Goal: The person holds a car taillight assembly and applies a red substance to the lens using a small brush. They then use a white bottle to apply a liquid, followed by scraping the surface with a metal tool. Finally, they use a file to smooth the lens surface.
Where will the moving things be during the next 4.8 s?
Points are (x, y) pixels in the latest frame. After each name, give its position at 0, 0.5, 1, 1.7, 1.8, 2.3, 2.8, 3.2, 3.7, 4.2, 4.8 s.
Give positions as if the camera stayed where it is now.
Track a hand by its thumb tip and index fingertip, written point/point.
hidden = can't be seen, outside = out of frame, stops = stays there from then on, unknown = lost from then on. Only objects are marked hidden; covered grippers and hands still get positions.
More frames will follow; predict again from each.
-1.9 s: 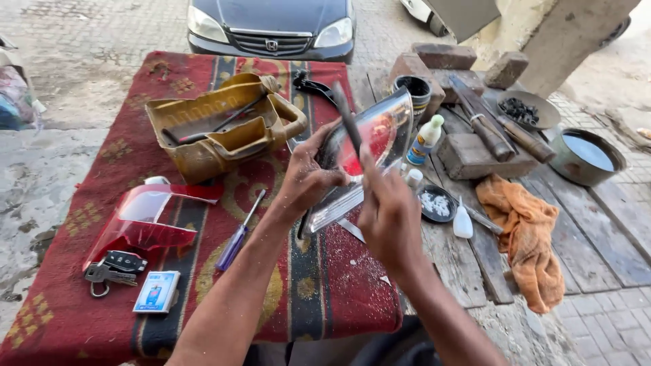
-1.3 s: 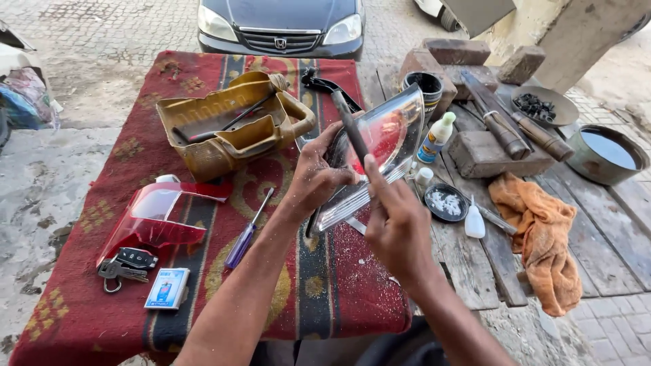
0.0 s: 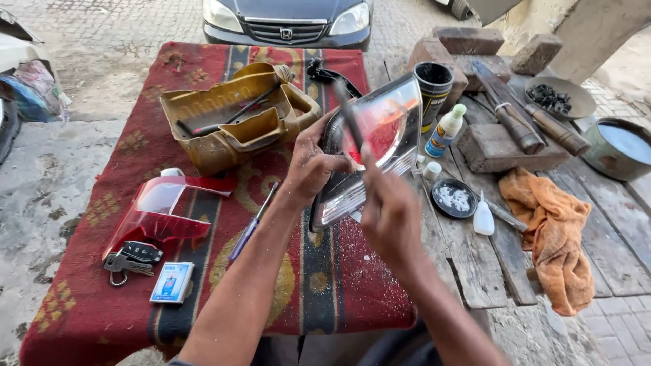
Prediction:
dark metal hand file: (352, 122) (365, 120) (372, 111) (372, 109) (374, 110) (371, 110) (367, 102) (356, 127) (350, 135) (334, 120) (328, 136)
left hand: (359, 166)/(353, 105) (363, 172)/(365, 109) (366, 178)/(369, 112) (366, 178)/(370, 116) (369, 179)/(372, 114) (362, 172)/(363, 107) (365, 173)/(367, 111) (363, 176)/(363, 114) (354, 167)/(355, 122) (352, 161)/(350, 118) (345, 161)/(342, 129)
right hand: (370, 178)/(364, 150) (390, 178)/(380, 146) (393, 169)/(385, 138) (393, 163)/(385, 134) (392, 168)/(384, 138) (388, 170)/(383, 138) (385, 158)/(378, 128) (379, 192)/(372, 160) (369, 194)/(359, 163) (360, 177)/(348, 148) (353, 194)/(339, 165)

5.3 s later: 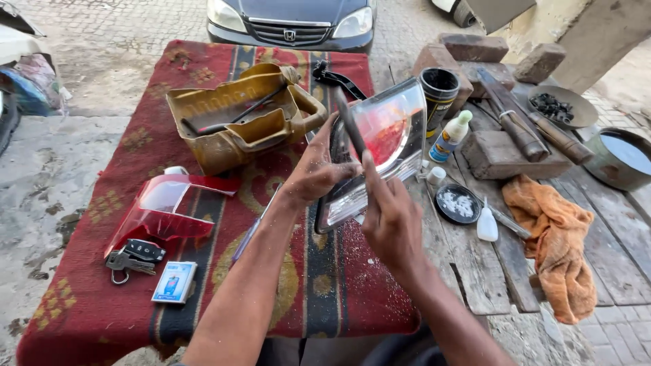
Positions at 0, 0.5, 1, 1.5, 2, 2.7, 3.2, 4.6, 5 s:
dark metal hand file: (353, 130) (357, 123) (357, 117) (347, 124) (353, 122) (352, 139) (363, 130) (362, 130) (358, 134)
left hand: (366, 166)/(353, 107) (374, 179)/(358, 103) (371, 181)/(354, 105) (369, 181)/(345, 109) (369, 181)/(360, 114) (362, 177)/(361, 123) (364, 176)/(363, 108) (368, 178)/(367, 113) (365, 174)/(362, 111)
right hand: (375, 189)/(365, 159) (375, 181)/(367, 153) (372, 173)/(367, 145) (370, 180)/(361, 152) (372, 177)/(363, 152) (377, 198)/(364, 164) (383, 190)/(374, 155) (381, 190)/(373, 158) (375, 196)/(368, 164)

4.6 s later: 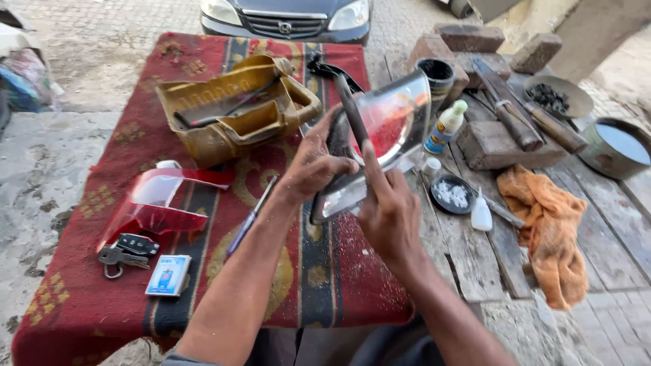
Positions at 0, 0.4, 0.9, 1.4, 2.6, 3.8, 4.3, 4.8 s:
dark metal hand file: (355, 119) (351, 123) (343, 110) (347, 120) (350, 135) (394, 96) (455, 142) (403, 141)
left hand: (361, 167)/(360, 102) (359, 163)/(354, 100) (359, 164)/(355, 104) (358, 164)/(353, 105) (362, 165)/(356, 102) (371, 178)/(378, 104) (374, 171)/(382, 104) (360, 167)/(368, 99)
right hand: (375, 180)/(367, 147) (370, 186)/(362, 154) (363, 173)/(355, 141) (366, 176)/(357, 146) (370, 193)/(361, 165) (413, 152)/(408, 121) (448, 201)/(448, 190) (399, 192)/(415, 155)

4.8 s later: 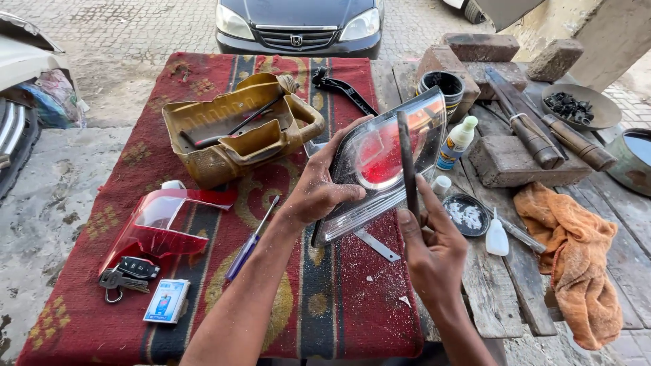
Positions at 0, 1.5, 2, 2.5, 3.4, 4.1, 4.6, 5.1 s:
dark metal hand file: (408, 165) (383, 127) (381, 122) (379, 116) (376, 146) (384, 123) (390, 122) (387, 132)
left hand: (361, 194)/(369, 122) (374, 201)/(374, 123) stops
right hand: (404, 219)/(421, 180) (389, 182)/(388, 151) (391, 181)/(390, 149) (387, 175)/(386, 143) (391, 208)/(387, 175) (386, 182)/(389, 151) (398, 177)/(399, 145) (397, 191)/(395, 159)

